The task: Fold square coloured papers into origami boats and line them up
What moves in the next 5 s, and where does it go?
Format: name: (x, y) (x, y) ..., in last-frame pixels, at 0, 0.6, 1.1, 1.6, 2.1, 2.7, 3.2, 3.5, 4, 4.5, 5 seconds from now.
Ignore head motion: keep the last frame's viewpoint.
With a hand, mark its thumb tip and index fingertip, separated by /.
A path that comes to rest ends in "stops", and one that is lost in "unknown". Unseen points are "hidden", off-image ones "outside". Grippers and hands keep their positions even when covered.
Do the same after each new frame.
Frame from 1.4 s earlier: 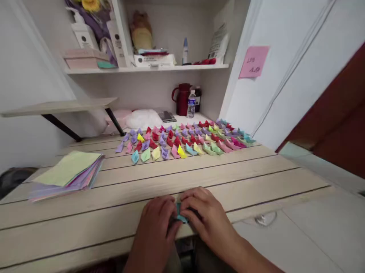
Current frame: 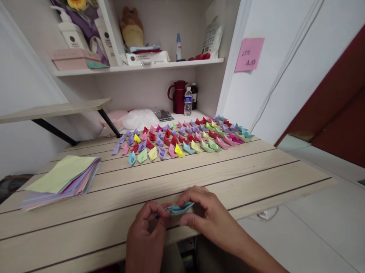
light blue origami boat: (179, 209) (175, 211) (177, 211) (174, 208) (175, 211) (175, 214) (173, 213) (169, 213) (172, 215) stops
left hand: (169, 211)/(163, 219) (172, 210)/(162, 195) (172, 207)/(165, 202) (166, 211)/(165, 209) (165, 215)/(166, 213) (167, 215)/(168, 212) (165, 217)/(168, 213) (165, 220)/(168, 206) (168, 214)/(168, 204) (166, 214)/(168, 206) (169, 213)/(167, 200)
right hand: (177, 216)/(179, 212) (182, 205)/(182, 212) (184, 205)/(177, 192) (183, 212)/(181, 201) (183, 213)/(184, 211) (182, 213)/(179, 215) (180, 215)/(175, 218) (181, 210)/(175, 217) (181, 210)/(178, 216) (180, 214)/(174, 213) (182, 212)/(178, 214)

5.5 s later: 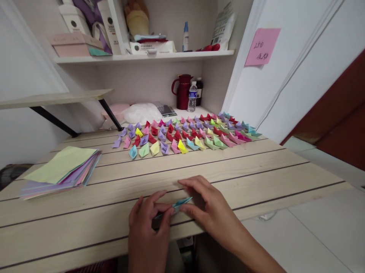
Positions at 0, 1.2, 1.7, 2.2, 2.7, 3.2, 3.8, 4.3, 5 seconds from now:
light blue origami boat: (178, 206) (173, 209) (169, 208) (163, 212) (166, 209) (165, 209) (168, 212) (165, 219) (179, 205)
left hand: (170, 206)/(163, 195) (170, 207)/(173, 196) (163, 208)/(169, 196) (183, 250)/(179, 218) (169, 235)/(171, 210) (148, 244)/(170, 211) (148, 245)/(168, 214) (156, 245)/(169, 220) (148, 229)/(143, 202)
right hand: (183, 205)/(177, 183) (186, 213)/(172, 215) (182, 212)/(166, 217) (182, 211)/(170, 219) (173, 256)/(167, 216) (187, 239)/(169, 217) (184, 233)/(168, 219) (187, 236)/(168, 225) (186, 206)/(182, 194)

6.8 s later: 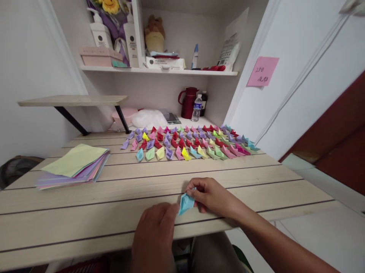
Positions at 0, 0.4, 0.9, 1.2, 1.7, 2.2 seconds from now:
light blue origami boat: (186, 203) (186, 199) (186, 204) (184, 207) (181, 210) (180, 206)
left hand: (170, 216)/(177, 208) (179, 221)/(183, 219) (185, 223)/(189, 219) (183, 229)/(188, 206) (175, 220)/(177, 216) (180, 220)/(178, 222)
right hand: (184, 193)/(188, 199) (188, 194)/(184, 191) (188, 189)/(188, 195) (186, 190)/(184, 194) (181, 194)/(180, 199) (180, 211)/(174, 207)

